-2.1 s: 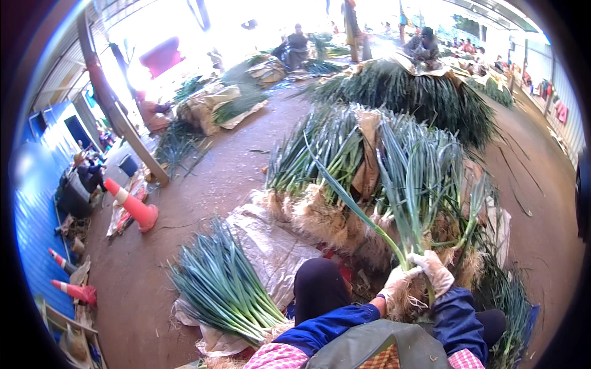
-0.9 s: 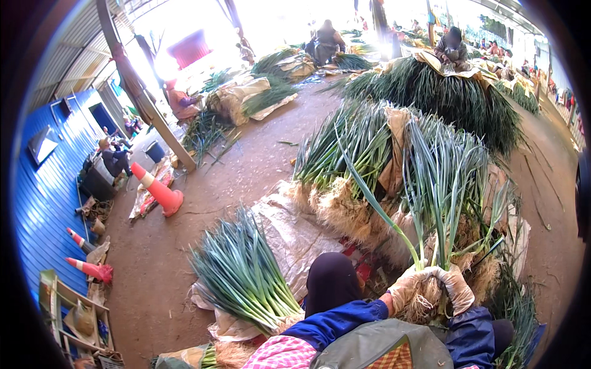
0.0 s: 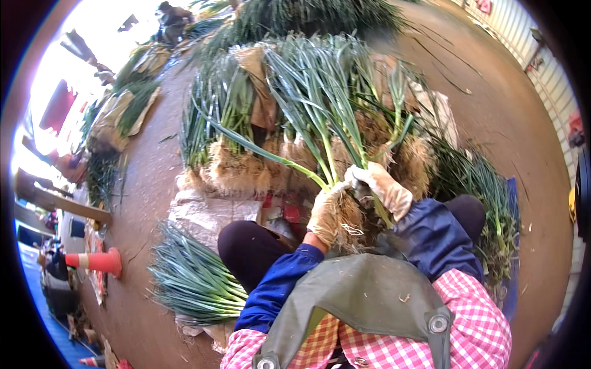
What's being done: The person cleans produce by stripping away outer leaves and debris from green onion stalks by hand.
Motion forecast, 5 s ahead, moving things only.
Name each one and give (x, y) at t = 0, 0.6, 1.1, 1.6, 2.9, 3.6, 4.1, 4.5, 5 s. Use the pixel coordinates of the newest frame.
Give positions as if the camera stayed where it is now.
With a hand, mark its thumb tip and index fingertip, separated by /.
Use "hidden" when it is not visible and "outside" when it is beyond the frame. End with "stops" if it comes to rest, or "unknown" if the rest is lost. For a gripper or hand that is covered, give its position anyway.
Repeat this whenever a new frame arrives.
bunch of green onions: (336, 157) (338, 159) (328, 154) (330, 154) (324, 151) (320, 156) (319, 158) (318, 159) (311, 158)
left hand: (342, 183)/(344, 182) (353, 192)/(351, 189) (354, 188)/(354, 191) (347, 185)/(351, 186) (346, 169)/(358, 172) (321, 170)/(343, 173) (335, 172)/(348, 172) (337, 172)/(346, 175) (333, 172)/(343, 174)
right hand: (354, 168)/(348, 177) (327, 132)/(334, 136) (313, 124)/(312, 125) (342, 150)/(341, 158) (522, 199)/(521, 208) (340, 185)/(337, 178) (354, 239)/(353, 237) (368, 204)/(373, 199) (347, 198)/(355, 198)

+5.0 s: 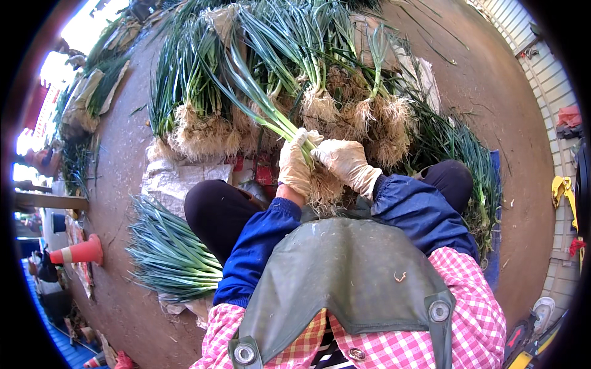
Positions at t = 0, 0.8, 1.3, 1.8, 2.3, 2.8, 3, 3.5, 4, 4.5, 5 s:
bunch of green onions: (275, 116) (282, 111) (284, 110) (270, 117) (268, 119) (263, 92) (282, 105) (298, 110) (298, 109) (301, 106) (295, 110)
single green onion: (378, 72) (378, 72) (378, 72) (378, 72) (378, 72) (378, 72) (377, 72) (365, 99) (365, 96) (367, 102) (363, 104)
left hand: (301, 130)/(311, 132) (300, 123)/(314, 120) (309, 125)/(322, 125) (283, 114)/(298, 104) (290, 118)/(309, 113) (276, 106)/(291, 109) (318, 125)/(323, 123) (336, 136)/(339, 135) (346, 143)/(344, 142) (344, 136)/(344, 140) (340, 144)/(340, 147)
right hand: (316, 157)/(325, 156) (324, 137)/(313, 142) (335, 164)/(337, 161) (322, 151)/(314, 152) (331, 144)/(325, 140) (336, 145)/(343, 146) (361, 101)/(369, 107) (341, 149)/(339, 137) (336, 133)/(337, 137) (395, 107)/(389, 119) (399, 97)/(394, 106)

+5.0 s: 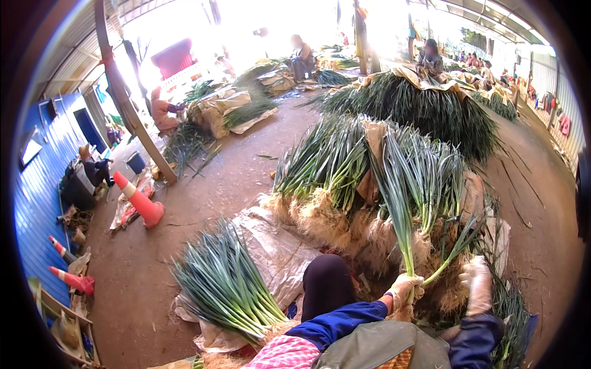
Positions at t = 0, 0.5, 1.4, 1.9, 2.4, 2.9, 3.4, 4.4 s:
bunch of green onions: (404, 240) (410, 242) (406, 243) (403, 242) (407, 242) (383, 236) (396, 245) (403, 244)
single green onion: (452, 254) (450, 232) (433, 232) (426, 233) (435, 241) (421, 239) (433, 248) (449, 243)
left hand: (423, 279)/(421, 281) (434, 277)/(437, 278) (428, 277)/(430, 275) (421, 271)/(425, 269) (423, 272)/(424, 279) (411, 261)/(418, 266) (412, 272)/(417, 270) (417, 275)/(419, 274)
right hand: (479, 256)/(472, 262) (450, 228)/(440, 230) (430, 235)/(430, 238) (441, 242)/(438, 252) (431, 262)/(426, 274) (513, 298)/(510, 307) (440, 262)/(437, 266) (425, 262)/(420, 264)

